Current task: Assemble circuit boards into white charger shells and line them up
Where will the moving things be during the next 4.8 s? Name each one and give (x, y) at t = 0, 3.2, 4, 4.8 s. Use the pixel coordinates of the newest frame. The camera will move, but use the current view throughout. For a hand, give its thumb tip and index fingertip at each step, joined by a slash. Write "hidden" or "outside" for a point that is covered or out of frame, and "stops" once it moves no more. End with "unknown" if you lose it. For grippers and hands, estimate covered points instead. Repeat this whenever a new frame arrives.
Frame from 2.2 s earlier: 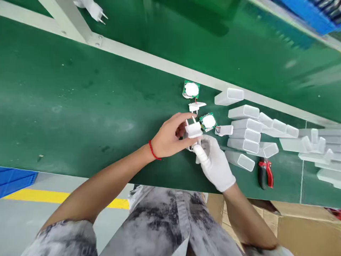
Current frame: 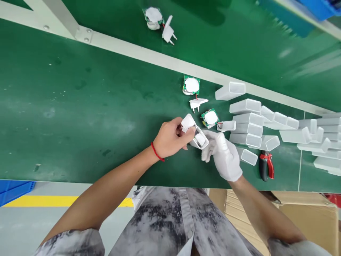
white charger shell: (199, 139) hidden (327, 96) (327, 96)
circuit board with wired plug: (196, 134) hidden outside outside
white charger shell: (247, 156) (247, 156) (195, 146) (185, 132)
circuit board with wired plug: (153, 18) (335, 51) hidden (198, 132)
left hand: (196, 129)/(186, 133) (314, 246)/(299, 230) (186, 148)/(195, 149) (187, 144)/(189, 124)
right hand: (217, 132)/(199, 132) (316, 68)/(325, 50) unknown

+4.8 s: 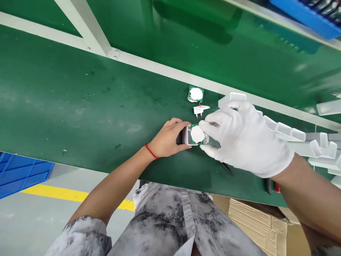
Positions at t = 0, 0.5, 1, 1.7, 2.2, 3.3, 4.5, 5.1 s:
white charger shell: (188, 135) (186, 135) (187, 134) (189, 133) (199, 135) (198, 132) stops
left hand: (188, 146)/(191, 127) (188, 144)/(191, 126) (187, 142)/(191, 126) (188, 143)/(193, 123) (207, 131)/(205, 121) (199, 130)/(192, 128) (198, 127)/(191, 125) (196, 127)/(191, 125)
right hand: (205, 135)/(211, 134) (200, 133)/(211, 133) (197, 135)/(207, 135) (207, 128)/(207, 111) (191, 139)/(193, 136) (205, 126)/(190, 128) (200, 122)/(189, 126) (200, 127)/(194, 122)

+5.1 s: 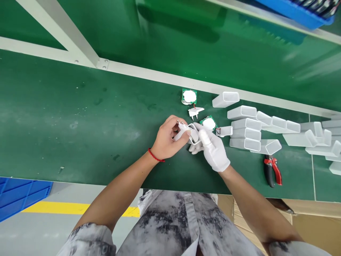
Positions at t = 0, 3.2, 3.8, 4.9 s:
white charger shell: (193, 135) (306, 84) stops
circuit board with wired plug: (192, 134) (321, 73) stops
white charger shell: (226, 99) hidden (187, 137) (188, 138)
circuit board with wired plug: (208, 124) (208, 124) (208, 124) (197, 138)
left hand: (192, 131)/(188, 129) (215, 157)/(214, 160) (187, 143)/(192, 122) (193, 148)/(192, 129)

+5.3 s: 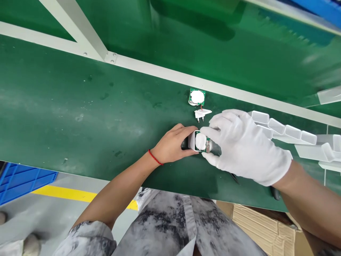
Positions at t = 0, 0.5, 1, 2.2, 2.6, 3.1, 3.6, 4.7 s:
white charger shell: (192, 141) (194, 145) (190, 143) (198, 141) (197, 140) (209, 145) (209, 143) (207, 142)
left hand: (197, 151)/(198, 132) (199, 154)/(200, 133) (198, 153)/(199, 132) (195, 146)/(200, 132) (209, 147)/(206, 119) (213, 141)/(204, 129) (204, 143)/(205, 136) (205, 139)/(199, 136)

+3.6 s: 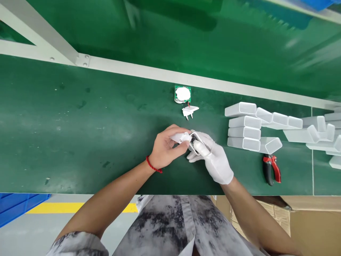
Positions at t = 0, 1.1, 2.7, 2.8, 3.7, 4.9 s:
white charger shell: (196, 143) (195, 141) (218, 121) (226, 119) (321, 83) (321, 83)
circuit board with wired plug: (193, 141) (193, 140) (239, 97) (246, 95) (314, 65) (314, 65)
left hand: (192, 143)/(193, 135) (192, 139)/(187, 136) (186, 119)/(186, 126) (185, 125)/(185, 131) (186, 128)/(186, 131) (190, 131)/(190, 132)
right hand: (194, 140)/(187, 133) (193, 137)/(188, 133) (228, 118)/(214, 105) unknown

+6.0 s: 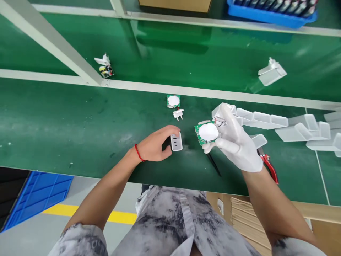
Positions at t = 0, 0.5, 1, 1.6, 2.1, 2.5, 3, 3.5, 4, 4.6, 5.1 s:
white charger shell: (176, 142) (178, 142) (178, 144) (177, 146) (176, 140) (179, 141) (180, 140) (180, 140) (180, 138) (181, 141) (209, 118)
circuit board with wired plug: (207, 133) (176, 139) (170, 137) (176, 138) (174, 134) (176, 133) (173, 136) (172, 135) (172, 134) (172, 134) (170, 89)
left hand: (167, 145)/(179, 136) (179, 151)/(179, 133) (181, 151)/(180, 133) (180, 149)/(181, 133) (182, 143)/(178, 121) (178, 136)/(180, 128) (170, 141)/(170, 130) (167, 142)/(168, 134) (166, 141)/(168, 133) (170, 140)/(171, 130) (172, 134)/(176, 128)
right hand: (216, 141)/(213, 104) (182, 150)/(181, 117) (178, 148)/(173, 117) (179, 145)/(166, 127) (182, 145)/(186, 133) (175, 139)/(178, 135) (176, 135)/(178, 133) (177, 130)/(178, 132) (176, 135)/(176, 129) (174, 141)/(172, 125) (208, 104)/(200, 101)

